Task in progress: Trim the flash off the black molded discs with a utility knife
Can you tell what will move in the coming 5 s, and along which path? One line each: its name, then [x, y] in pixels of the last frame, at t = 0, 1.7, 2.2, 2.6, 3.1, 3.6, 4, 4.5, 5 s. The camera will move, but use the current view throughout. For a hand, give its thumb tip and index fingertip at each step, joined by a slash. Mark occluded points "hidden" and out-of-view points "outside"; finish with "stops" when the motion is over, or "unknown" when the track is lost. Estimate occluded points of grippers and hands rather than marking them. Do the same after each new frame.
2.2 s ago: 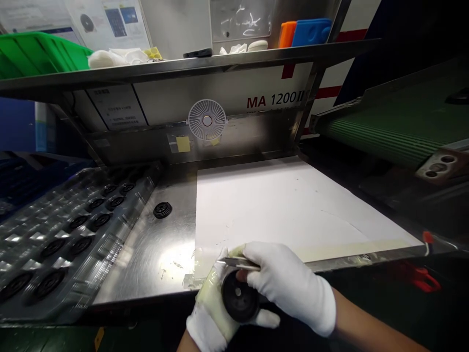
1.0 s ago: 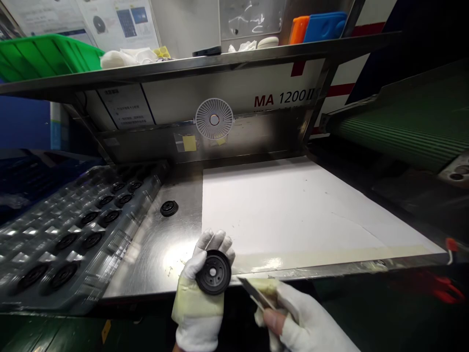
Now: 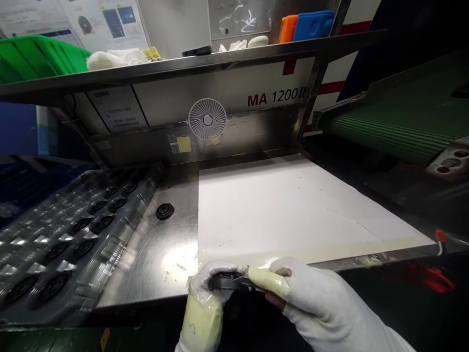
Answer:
utility knife: [260, 287] hidden [274, 289] [285, 286] [296, 283] [316, 270] [322, 297] [310, 290] [304, 290]
black molded disc: [228, 282] [243, 312] [244, 307] [243, 297] [242, 275] [245, 273] [239, 279] [233, 285] [233, 288]
left hand: [236, 272]/[237, 267] [254, 300]/[256, 295] [255, 297]/[261, 290] [252, 286]/[258, 282] [225, 267]/[238, 254] [225, 257]/[248, 253] [224, 249]/[249, 254] [224, 256]/[241, 256] [225, 269]/[231, 260]

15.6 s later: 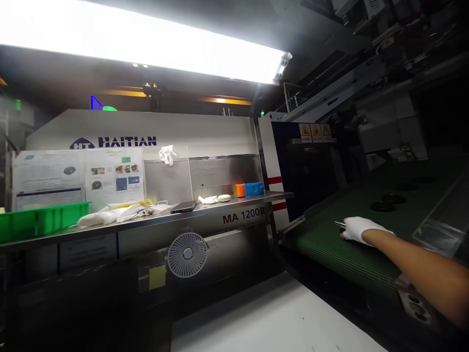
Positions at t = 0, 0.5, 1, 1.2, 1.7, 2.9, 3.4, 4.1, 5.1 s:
utility knife: [341, 225] [322, 288] outside outside outside outside outside outside outside

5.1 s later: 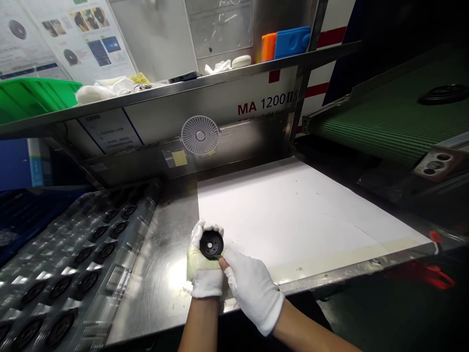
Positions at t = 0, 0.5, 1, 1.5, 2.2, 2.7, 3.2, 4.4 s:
utility knife: [221, 257] [222, 255] [226, 255] [228, 254] [229, 258] [233, 253] [226, 261] [233, 250]
left hand: [202, 226]/[200, 224] [203, 225]/[204, 226] [203, 227]/[206, 226] [205, 233]/[209, 225] [210, 227]/[212, 225] [210, 231]/[211, 227] [205, 233]/[208, 222] [204, 224]/[205, 224]
right hand: [223, 258]/[225, 267] [225, 258]/[226, 265] [230, 257]/[229, 264] [232, 258]/[232, 266] [234, 262]/[231, 266] [237, 258]/[235, 263] [230, 263]/[225, 267] [238, 253]/[236, 264]

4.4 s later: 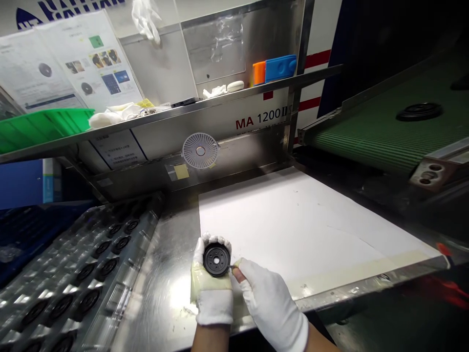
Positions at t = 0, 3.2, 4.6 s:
utility knife: [234, 267] hidden [223, 272]
black molded disc: [216, 259] [151, 277] [151, 277]
black molded disc: [419, 111] [218, 278] [205, 261]
right hand: [239, 269]/[237, 282] [234, 252]/[231, 257] [226, 272]/[228, 282]

